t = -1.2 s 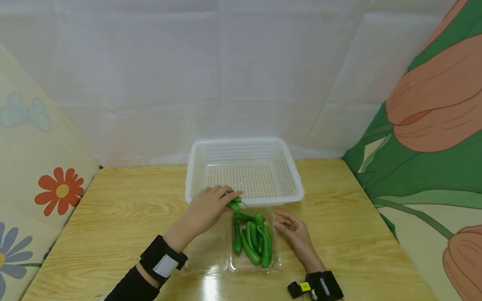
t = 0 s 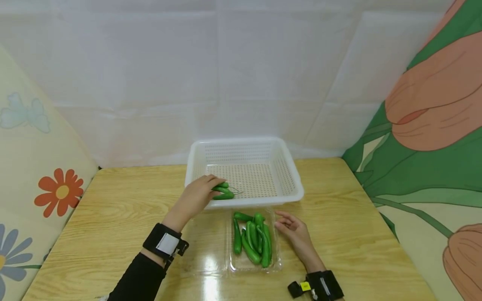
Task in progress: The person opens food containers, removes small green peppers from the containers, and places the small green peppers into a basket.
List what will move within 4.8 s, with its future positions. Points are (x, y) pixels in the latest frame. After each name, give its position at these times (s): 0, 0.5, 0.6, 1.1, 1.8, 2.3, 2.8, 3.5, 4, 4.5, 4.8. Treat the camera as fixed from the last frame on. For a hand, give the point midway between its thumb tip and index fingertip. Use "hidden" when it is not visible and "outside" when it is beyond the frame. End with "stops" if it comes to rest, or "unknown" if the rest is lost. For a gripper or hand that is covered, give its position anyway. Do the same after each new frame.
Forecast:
small green pepper: (221, 186) (221, 191) (221, 193) (220, 197) stops
left hand: (232, 188) (233, 192) (233, 193) (232, 192) (235, 190) (245, 198) (261, 214) (272, 234) (278, 245) (280, 248) (280, 250)

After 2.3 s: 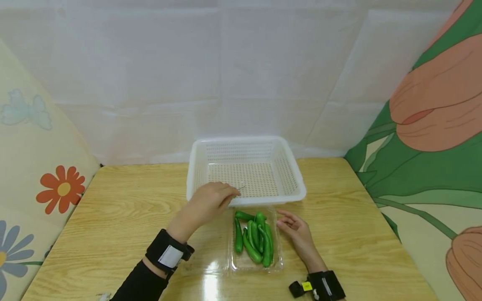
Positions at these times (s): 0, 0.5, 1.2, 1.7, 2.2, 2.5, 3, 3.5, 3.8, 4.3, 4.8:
left hand: (246, 197) (263, 214) (274, 234) (279, 245) (282, 248) (281, 249) (280, 252) (277, 255) (277, 253) (277, 249) (274, 245)

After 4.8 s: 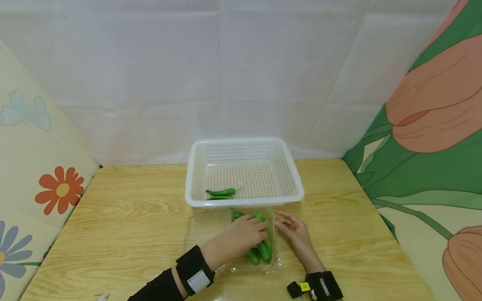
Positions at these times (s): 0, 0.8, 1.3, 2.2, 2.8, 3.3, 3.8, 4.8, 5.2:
small green pepper: (262, 246) (262, 243) (262, 241) (261, 231) (256, 219) (247, 208) (236, 199) (231, 192) (226, 191)
left hand: (272, 245) (272, 243) (272, 241) (272, 231) (266, 219) (257, 210) (247, 200) (243, 193) (236, 193)

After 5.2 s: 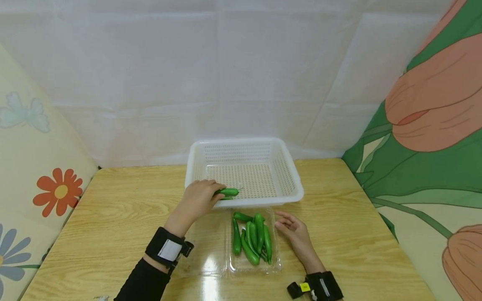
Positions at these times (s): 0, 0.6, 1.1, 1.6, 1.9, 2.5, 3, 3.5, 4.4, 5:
left hand: (235, 193) (232, 193) (232, 193) (234, 194) (236, 194) (244, 203) (251, 220) (258, 236) (260, 253) (260, 254)

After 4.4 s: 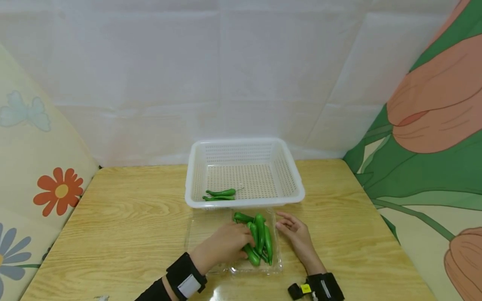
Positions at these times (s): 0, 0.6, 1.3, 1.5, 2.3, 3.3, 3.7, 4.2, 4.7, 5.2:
small green pepper: (250, 253) (250, 254) (250, 256) (253, 254) (260, 247) (257, 235) (252, 227) (245, 214) (238, 204) (232, 199)
left hand: (260, 254) (260, 256) (262, 255) (264, 255) (271, 247) (269, 235) (265, 228) (258, 215) (252, 207) (247, 200)

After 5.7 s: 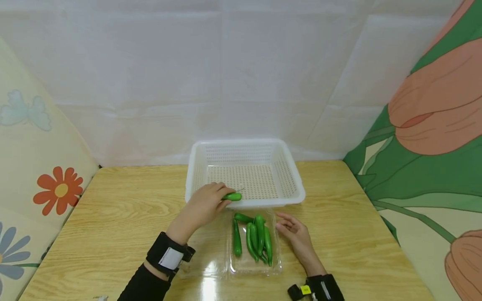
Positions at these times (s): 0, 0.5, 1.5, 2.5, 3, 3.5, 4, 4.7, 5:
left hand: (243, 198) (242, 197) (240, 196) (240, 196) (243, 196) (246, 207) (252, 220) (257, 242) (256, 246)

